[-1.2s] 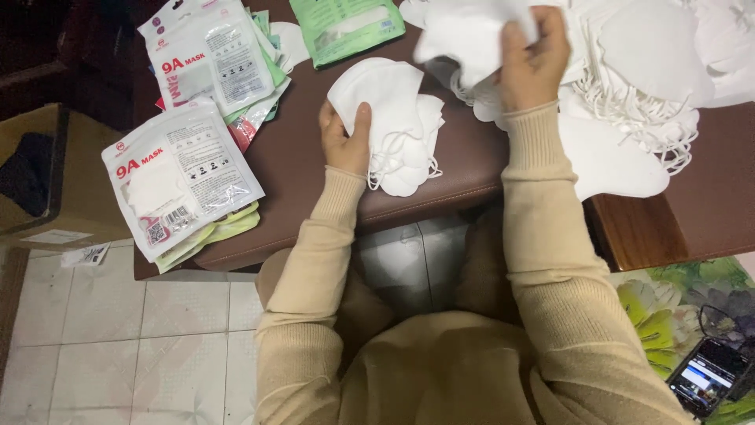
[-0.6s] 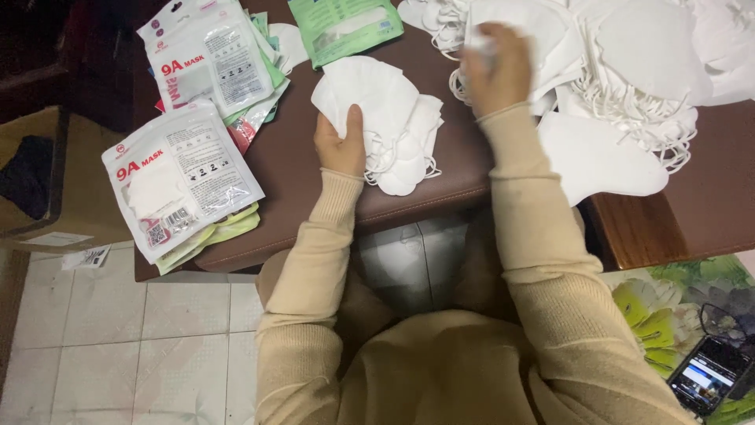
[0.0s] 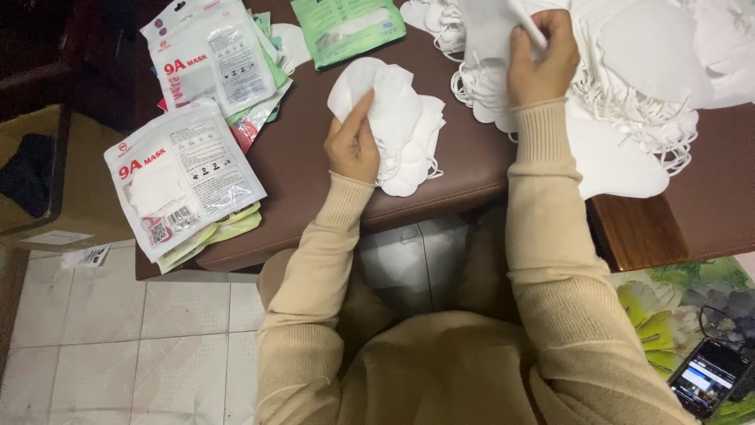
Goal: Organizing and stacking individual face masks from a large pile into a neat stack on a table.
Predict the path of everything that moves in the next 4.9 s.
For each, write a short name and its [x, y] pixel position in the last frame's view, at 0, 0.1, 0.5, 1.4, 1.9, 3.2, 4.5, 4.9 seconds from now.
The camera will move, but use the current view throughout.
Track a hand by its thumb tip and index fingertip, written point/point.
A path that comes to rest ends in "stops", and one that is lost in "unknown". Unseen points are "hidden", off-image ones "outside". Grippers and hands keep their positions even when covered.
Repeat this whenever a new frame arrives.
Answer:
stack of white face masks: [370, 104] [370, 104] [368, 105] [370, 99] [364, 98] [333, 87] [348, 105] [335, 114]
white folded face mask: [498, 29] [451, 47] [373, 96] [377, 91] hidden hidden hidden hidden
white folded face mask: hidden hidden [518, 39] [472, 47] [375, 97] [341, 83] hidden hidden
white folded face mask: hidden hidden hidden hidden [526, 49] [442, 78] [360, 103] [345, 112]
left hand: [360, 117]/[360, 93] [359, 111]/[362, 95] [358, 108]/[352, 98] [357, 89]/[363, 83] [352, 94]/[352, 87] [328, 90]/[326, 78] [334, 94]/[332, 83] [320, 103]/[317, 92]
right hand: [519, 33]/[528, 31] [478, 45]/[491, 36] [426, 74]/[440, 47] [528, 19]/[537, 12] [429, 69]/[430, 68] [482, 37]/[486, 38] [415, 119]/[427, 102] [422, 117]/[429, 101]

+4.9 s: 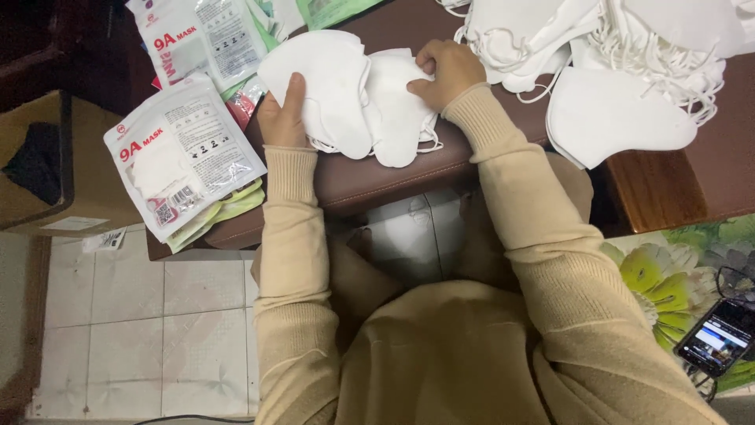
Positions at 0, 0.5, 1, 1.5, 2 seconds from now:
stack of white face masks: [316, 87] [313, 76] [354, 90] stops
white folded face mask: [398, 104] [428, 47] [381, 88] [383, 84] [372, 89]
left hand: [298, 76]/[296, 64] [292, 73]/[288, 61] [323, 72]/[336, 61] [326, 76]/[329, 67] [322, 72]/[338, 66]
right hand: [413, 86]/[420, 68] outside [412, 38]/[415, 34] [429, 28]/[435, 38] [410, 40]/[420, 54]

